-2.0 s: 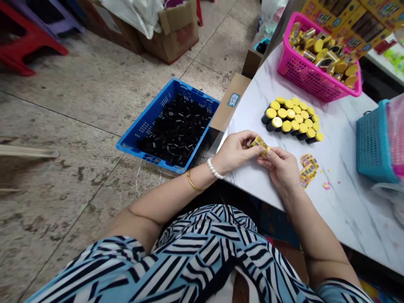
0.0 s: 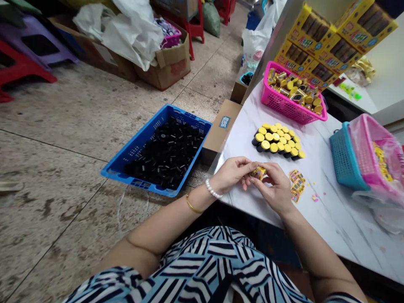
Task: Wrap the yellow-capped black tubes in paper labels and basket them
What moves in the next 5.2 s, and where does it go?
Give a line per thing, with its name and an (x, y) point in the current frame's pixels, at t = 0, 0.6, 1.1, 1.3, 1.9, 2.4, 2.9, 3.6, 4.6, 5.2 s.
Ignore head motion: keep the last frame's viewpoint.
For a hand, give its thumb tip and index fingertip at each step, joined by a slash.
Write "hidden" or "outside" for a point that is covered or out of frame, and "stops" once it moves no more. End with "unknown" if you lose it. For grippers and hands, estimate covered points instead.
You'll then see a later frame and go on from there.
yellow-capped black tube with label: (258, 173) (257, 162) (268, 124) (288, 76) hidden hidden hidden hidden hidden hidden
yellow-capped black tube: (273, 148) (273, 148) (273, 148) (273, 148) (273, 148) (273, 148) (273, 148) (273, 148) (273, 148) (270, 170)
yellow printed paper label: hidden hidden hidden hidden (296, 188) (293, 192) (270, 191) (270, 189) (252, 177) (255, 168)
left hand: (260, 162)/(257, 168) (251, 157)/(253, 156) (251, 154)/(252, 151) (256, 159)/(256, 159) (264, 169)/(261, 170) (282, 187)/(273, 186) (275, 184)/(271, 179) (270, 189)/(267, 185) (257, 178)/(253, 179) (259, 165)/(257, 167)
right hand: (253, 179)/(258, 159) (260, 166)/(256, 152) (270, 122)/(266, 116) (292, 74)/(289, 79) (295, 194)/(295, 195) (294, 193)/(293, 194) (274, 185)/(270, 188) (277, 184)/(270, 192) (269, 155)/(273, 149) (277, 173)/(275, 162)

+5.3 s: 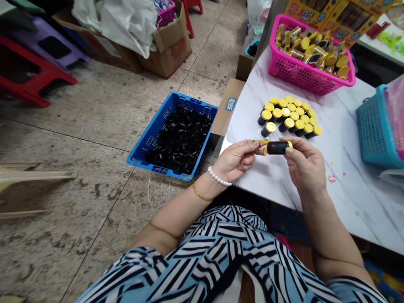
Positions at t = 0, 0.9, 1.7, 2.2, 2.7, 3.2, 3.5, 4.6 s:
yellow-capped black tube: (280, 147) (264, 151) (267, 148) (265, 155) (264, 151) (268, 155) (279, 112) hidden
yellow printed paper label: (261, 148) (261, 150) (266, 147) (264, 155) (264, 150) (267, 155) (277, 112) hidden
left hand: (263, 143)/(260, 146) (272, 153)/(270, 141) (270, 153)/(269, 135) (270, 159)/(272, 149) (271, 153)/(265, 150) (271, 144)/(265, 157) (268, 143)/(263, 144) (278, 161)/(270, 160)
right hand: (282, 150)/(281, 140) (270, 161)/(276, 142) (269, 152)/(271, 149) (271, 152)/(269, 154) (268, 155)/(270, 153) (269, 157)/(268, 149) (279, 110)/(279, 105) (307, 172)/(309, 173)

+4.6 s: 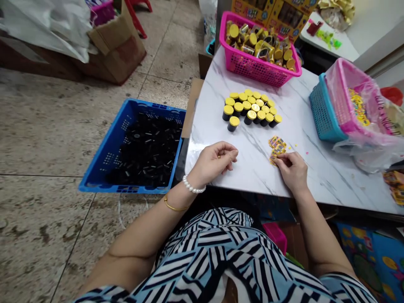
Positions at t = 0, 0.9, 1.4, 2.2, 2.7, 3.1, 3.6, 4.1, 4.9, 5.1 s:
yellow-capped black tube: (233, 124) (233, 124) (233, 124) (232, 124) (242, 122) (242, 128) (237, 123) (238, 134) (226, 137) (222, 140)
yellow printed paper label: (275, 157) (243, 155) (240, 156) (213, 146) (216, 134) (220, 132) (220, 128) (222, 132) (220, 135) (216, 138)
left hand: (242, 151)/(237, 152) (235, 153)/(235, 156) (232, 153)/(233, 153) (212, 143)/(213, 145) (213, 134)/(217, 132) (218, 129)/(218, 131) (218, 126)/(217, 127) (219, 126)/(218, 130) (224, 137)/(220, 130) (223, 137)/(220, 134)
right hand: (276, 156)/(278, 158) (247, 151)/(245, 162) (244, 154)/(242, 164) (226, 126)/(235, 120) (238, 121)/(236, 117) (243, 120)/(238, 120) (238, 125)/(241, 119) (235, 142)/(242, 131) (231, 143)/(229, 131) (229, 144)/(225, 132)

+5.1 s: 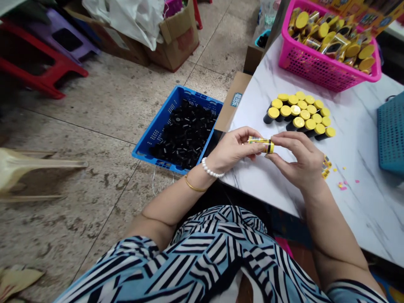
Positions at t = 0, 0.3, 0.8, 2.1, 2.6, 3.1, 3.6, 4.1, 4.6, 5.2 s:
yellow-capped black tube: (263, 146) (263, 143) (255, 146) (253, 143) (257, 133) (335, 38) hidden hidden hidden hidden
yellow printed paper label: (258, 145) (261, 143) (254, 144) (259, 142) (262, 136) (335, 40) hidden hidden hidden hidden
yellow printed paper label: hidden hidden hidden hidden hidden hidden (314, 177) (293, 174) (288, 178) (278, 173)
left hand: (269, 146)/(263, 141) (273, 153)/(270, 139) (267, 144)/(264, 143) (258, 129)/(261, 146) (258, 129)/(262, 145) (265, 139)/(262, 144) (280, 158)/(271, 159) (297, 177)/(287, 176) (282, 176)/(276, 178) (280, 180)/(279, 174)
right hand: (271, 154)/(272, 141) (266, 155)/(272, 142) (266, 145)/(264, 154) (264, 147)/(268, 143) (266, 139)/(267, 130) (337, 36)/(337, 32) (314, 183)/(313, 183) (299, 183)/(307, 170) (298, 173)/(284, 181) (282, 177)/(274, 183)

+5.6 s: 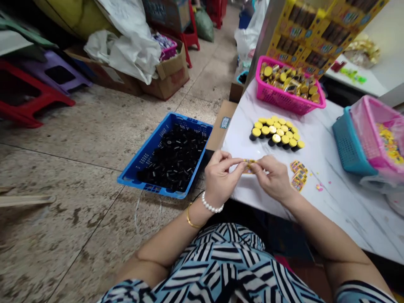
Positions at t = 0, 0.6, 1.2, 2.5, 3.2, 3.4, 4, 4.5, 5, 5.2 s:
yellow-capped black tube: hidden hidden (265, 155) (253, 158) (250, 163) (254, 159) (254, 165) (248, 159) (280, 77) hidden
yellow printed paper label: (249, 162) (235, 162) (247, 158) (250, 158) (251, 163) (253, 159) (252, 164) (247, 157) (279, 78) hidden
left hand: (248, 163)/(246, 160) (236, 161)/(234, 163) (245, 154)/(243, 159) (263, 161)/(258, 154) (259, 165)/(257, 159) (258, 158)/(253, 156) (256, 151)/(253, 165) (253, 152)/(252, 160) (257, 157)/(255, 158) (259, 163)/(258, 165)
right hand: (253, 165)/(254, 172) (255, 136)/(252, 129) (266, 158)/(265, 152) (258, 168)/(262, 156) (255, 167)/(256, 161) (256, 170)/(260, 154) (257, 167)/(256, 160) (251, 168)/(248, 156) (280, 86)/(279, 87) (298, 141)/(297, 143)

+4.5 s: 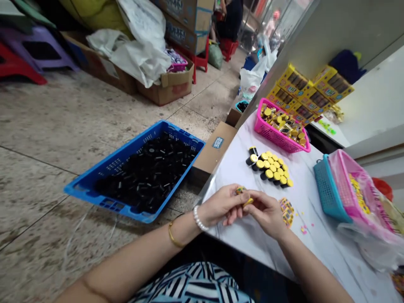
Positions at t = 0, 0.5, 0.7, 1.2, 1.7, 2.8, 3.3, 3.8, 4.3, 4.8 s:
yellow-capped black tube: (244, 197) (281, 125) hidden hidden hidden hidden hidden hidden hidden hidden
yellow-capped black tube: (258, 165) (258, 165) (258, 165) (258, 165) (258, 165) (258, 165) (258, 165) (258, 165) (258, 165) (273, 190)
yellow printed paper label: (243, 195) (280, 125) hidden hidden hidden hidden hidden hidden hidden hidden
yellow printed paper label: hidden hidden hidden (290, 222) (263, 209) (274, 211) (272, 212) (261, 207) (253, 203) (251, 192)
left hand: (252, 193)/(247, 198) (255, 199)/(250, 195) (255, 205)/(252, 204) (266, 213)/(258, 209) (263, 204)/(259, 206) (267, 212)/(266, 212) (270, 216)/(269, 211) (263, 212)/(261, 210) (253, 200)/(251, 197) (249, 190)/(249, 191)
right hand: (245, 208)/(244, 194) (280, 132)/(278, 132) (290, 184)/(289, 185) (287, 226)/(287, 220) (264, 206)/(267, 207) (278, 208)/(272, 210) (273, 212)/(268, 215) (261, 212)/(257, 211) (258, 166)/(263, 162) (281, 194)/(274, 186)

